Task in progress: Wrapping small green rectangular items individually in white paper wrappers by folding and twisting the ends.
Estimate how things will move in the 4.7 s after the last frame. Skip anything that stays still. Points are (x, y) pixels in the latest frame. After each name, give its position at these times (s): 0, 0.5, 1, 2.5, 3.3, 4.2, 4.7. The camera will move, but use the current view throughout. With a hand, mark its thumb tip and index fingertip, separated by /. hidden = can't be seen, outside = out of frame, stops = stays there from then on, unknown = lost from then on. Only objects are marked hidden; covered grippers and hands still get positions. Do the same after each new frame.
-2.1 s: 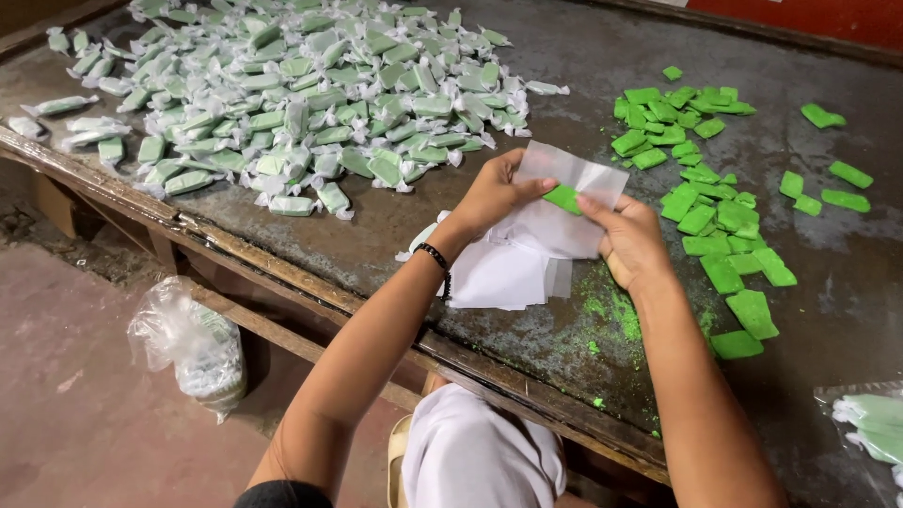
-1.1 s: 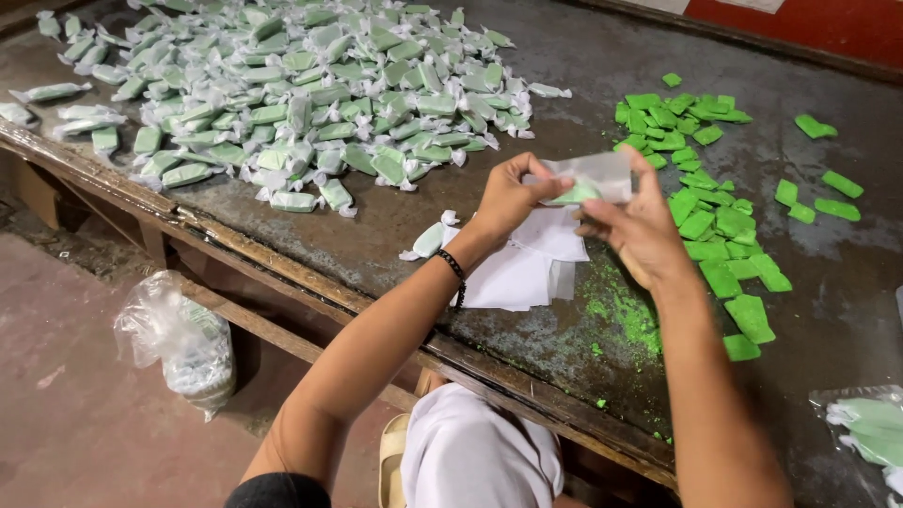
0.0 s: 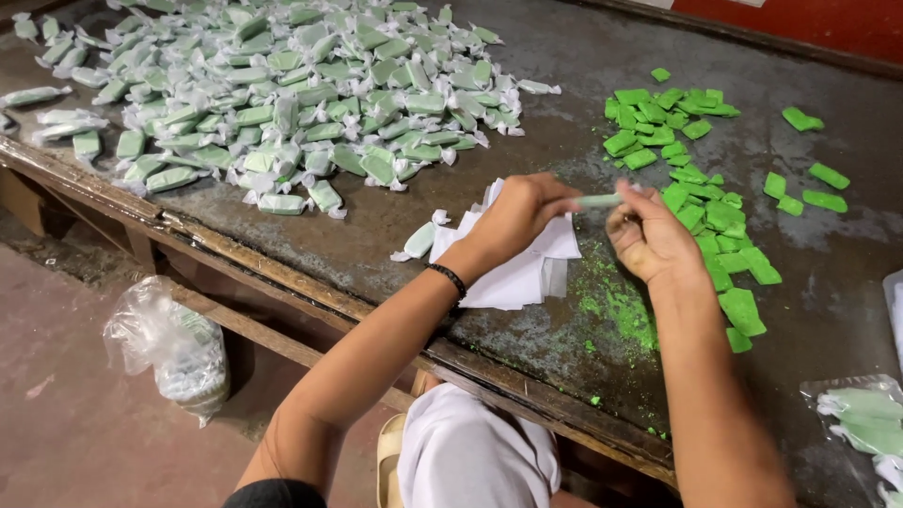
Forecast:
green rectangular candy: (598, 202) (585, 183) hidden hidden hidden hidden hidden
white paper wrapper: (598, 202) (589, 182) hidden hidden hidden hidden hidden
green rectangular candy: hidden hidden (673, 232) (581, 196) (593, 221) (610, 236) hidden
white paper wrapper: hidden hidden (527, 202) (584, 195) (590, 218) (610, 236) hidden
left hand: (579, 206)/(579, 204) (548, 197)/(554, 194) (502, 195)/(485, 183) (561, 183)/(560, 173) (579, 211)/(583, 200) (596, 239)/(576, 239) (513, 197)/(487, 177)
right hand: (619, 187)/(634, 194) (624, 178)/(611, 193) (664, 243)/(680, 227) (594, 197)/(602, 194) (607, 209)/(606, 201) (629, 226)/(637, 224) (661, 237)/(682, 223)

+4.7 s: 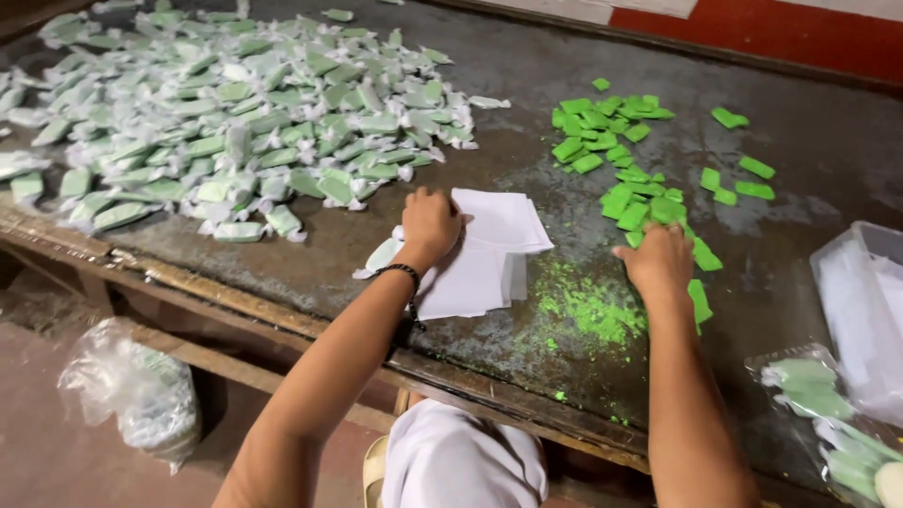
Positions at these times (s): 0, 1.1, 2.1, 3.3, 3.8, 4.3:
green rectangular candy: hidden (569, 207) (538, 207) (536, 231) (542, 217) (556, 230)
white paper wrapper: (495, 219) (493, 216) (532, 204) (537, 226) (546, 217) (557, 230)
left hand: (471, 218)/(443, 200) (459, 196)/(442, 188) (528, 201)/(517, 182) (542, 221)/(542, 206) (528, 220)/(530, 202) (535, 242)/(519, 244)
right hand: (619, 246)/(638, 231) (581, 205)/(591, 202) (548, 210)/(559, 199) (551, 227)/(551, 212) (571, 215)/(573, 211) (577, 221)/(588, 217)

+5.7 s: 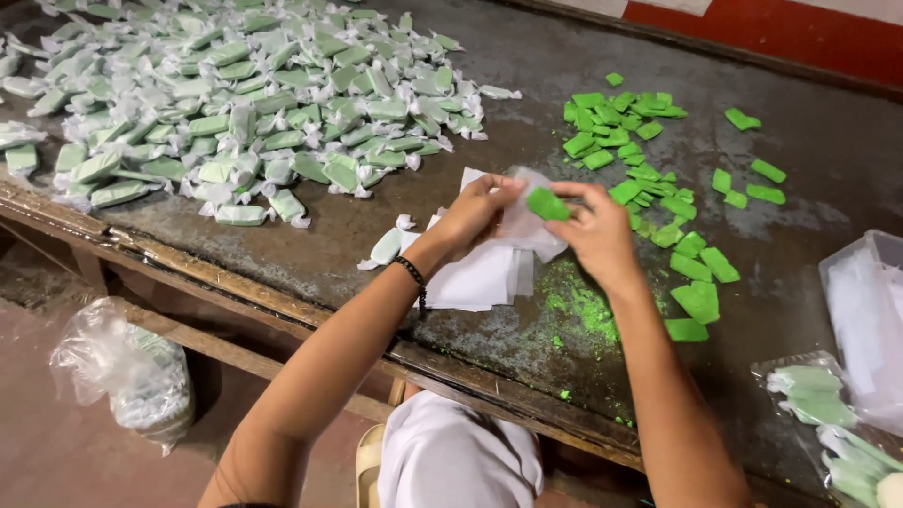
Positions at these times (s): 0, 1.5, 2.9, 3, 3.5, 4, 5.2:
green rectangular candy: (546, 205) (547, 214) (534, 218) (531, 219) (557, 215) (561, 214) hidden
white paper wrapper: (531, 214) (549, 205) (540, 199) (537, 201) (559, 215) (561, 214) hidden
left hand: (520, 191)/(518, 189) (549, 205)/(540, 186) (536, 204)/(522, 156) (539, 209)/(519, 153) (547, 222)/(550, 209) (547, 210)/(533, 231) (465, 202)/(461, 207)
right hand: (544, 231)/(561, 189) (563, 200)/(561, 217) (545, 215)/(565, 219) (548, 216)/(577, 195) (570, 221)/(577, 213) (593, 198)/(598, 205) (622, 244)/(620, 228)

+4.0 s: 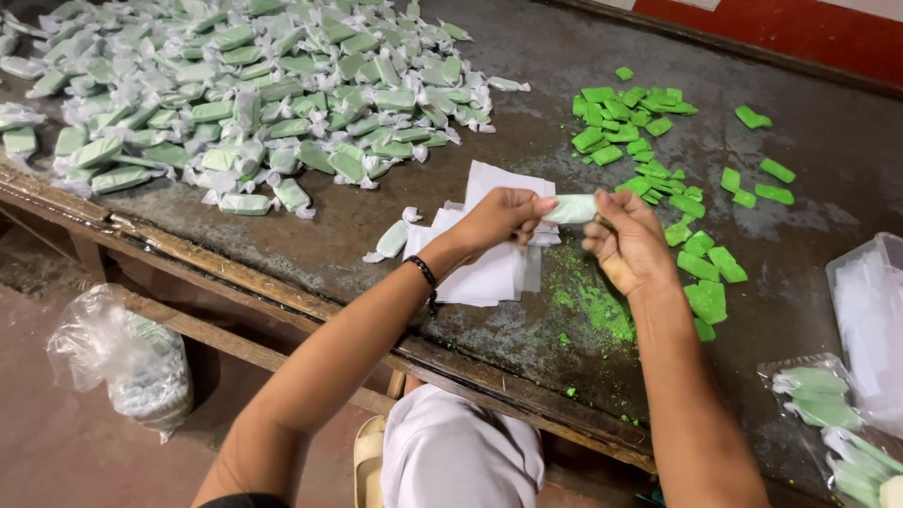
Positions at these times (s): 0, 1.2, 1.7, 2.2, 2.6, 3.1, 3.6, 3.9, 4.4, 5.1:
green rectangular candy: hidden (610, 245) (631, 203) (556, 195) (557, 199) (562, 194) (553, 210) (549, 216) (581, 222) (582, 202)
white paper wrapper: (508, 186) (514, 199) (498, 194) (549, 191) (547, 199) (563, 194) (572, 202) (562, 203) (576, 216) (582, 202)
left hand: (558, 204)/(542, 226) (471, 194)/(467, 199) (466, 174)/(466, 177) (519, 177)/(517, 176) (544, 191)/(537, 168) (538, 181)/(532, 166) (558, 203)/(547, 197) (561, 200)/(549, 167) (568, 228)/(567, 210) (562, 202)/(562, 204)
right hand: (605, 193)/(609, 201) (631, 241)/(630, 225) (625, 218)/(644, 202) (572, 212)/(577, 193) (560, 206)/(593, 188) (567, 203)/(576, 196) (579, 206)/(566, 196) (563, 211)/(597, 168) (583, 210)/(582, 200) (609, 190)/(614, 195)

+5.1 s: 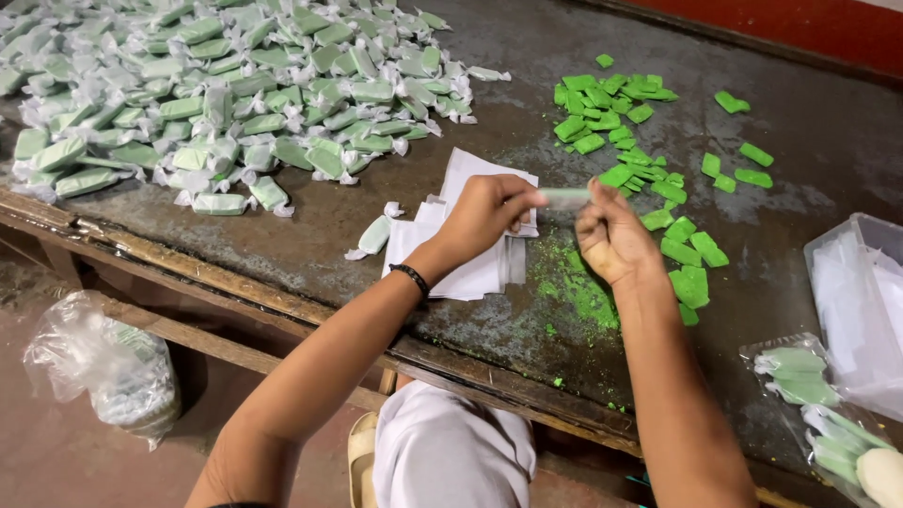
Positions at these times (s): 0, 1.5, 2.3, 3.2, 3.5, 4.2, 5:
broken green candy piece: hidden (595, 253) (714, 457) hidden hidden hidden hidden
white paper wrapper: (483, 172) (483, 172) (469, 194) (454, 169) (469, 153) (526, 186) (580, 193)
left hand: (544, 200)/(544, 202) (457, 172)/(442, 173) (442, 173)/(440, 180) (439, 164)/(439, 161) (466, 164)/(466, 156) (559, 199)/(557, 185) (565, 201)/(573, 174)
right hand: (592, 187)/(597, 191) (595, 282)/(609, 265) (737, 338)/(739, 367) (523, 451)/(514, 461) (685, 336)/(664, 314) (587, 208)/(602, 185) (588, 207)/(595, 201)

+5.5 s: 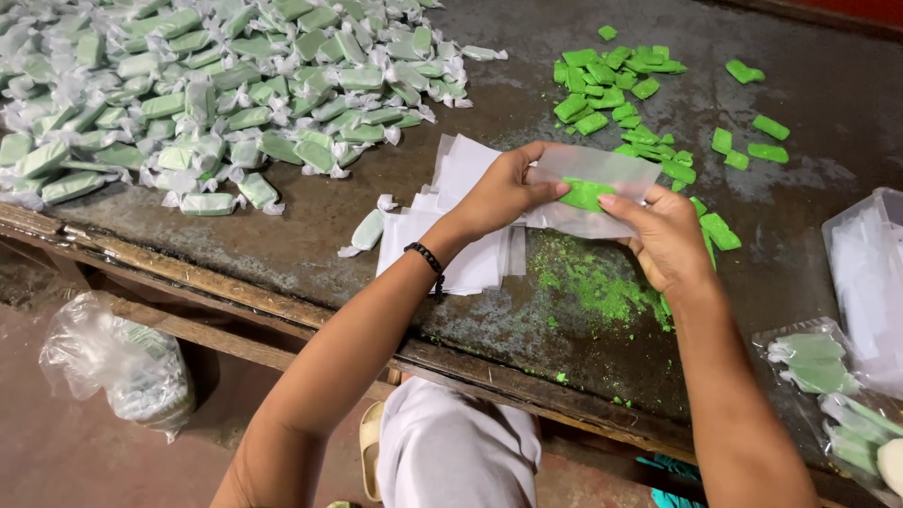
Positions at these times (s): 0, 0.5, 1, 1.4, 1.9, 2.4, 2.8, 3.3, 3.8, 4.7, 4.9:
green rectangular candy: (586, 195) (602, 187) (572, 195) (555, 200) (577, 199) (597, 194) (589, 199) (615, 188) (586, 215) (594, 207) (594, 194)
white paper wrapper: (588, 192) (610, 184) (575, 177) (572, 191) (589, 185) (609, 181) (596, 183) (622, 174) (589, 205) (594, 207) (594, 194)
left hand: (567, 188)/(575, 151) (578, 213)/(588, 141) (575, 181)/(565, 176) (571, 185)/(559, 178) (581, 191)/(569, 181) (566, 169)/(554, 173) (576, 188)/(570, 153) (561, 172)/(555, 172) (580, 202)/(585, 198) (577, 215)/(576, 203) (576, 198)/(577, 179)
right hand: (602, 196)/(610, 185) (621, 196)/(627, 182) (578, 204)/(623, 174) (587, 198)/(610, 193) (615, 186)/(636, 199) (621, 197)/(662, 148) (607, 203)/(638, 148) (635, 194)/(670, 140) (604, 209)/(609, 198) (600, 219)/(604, 198) (622, 195)/(623, 192)

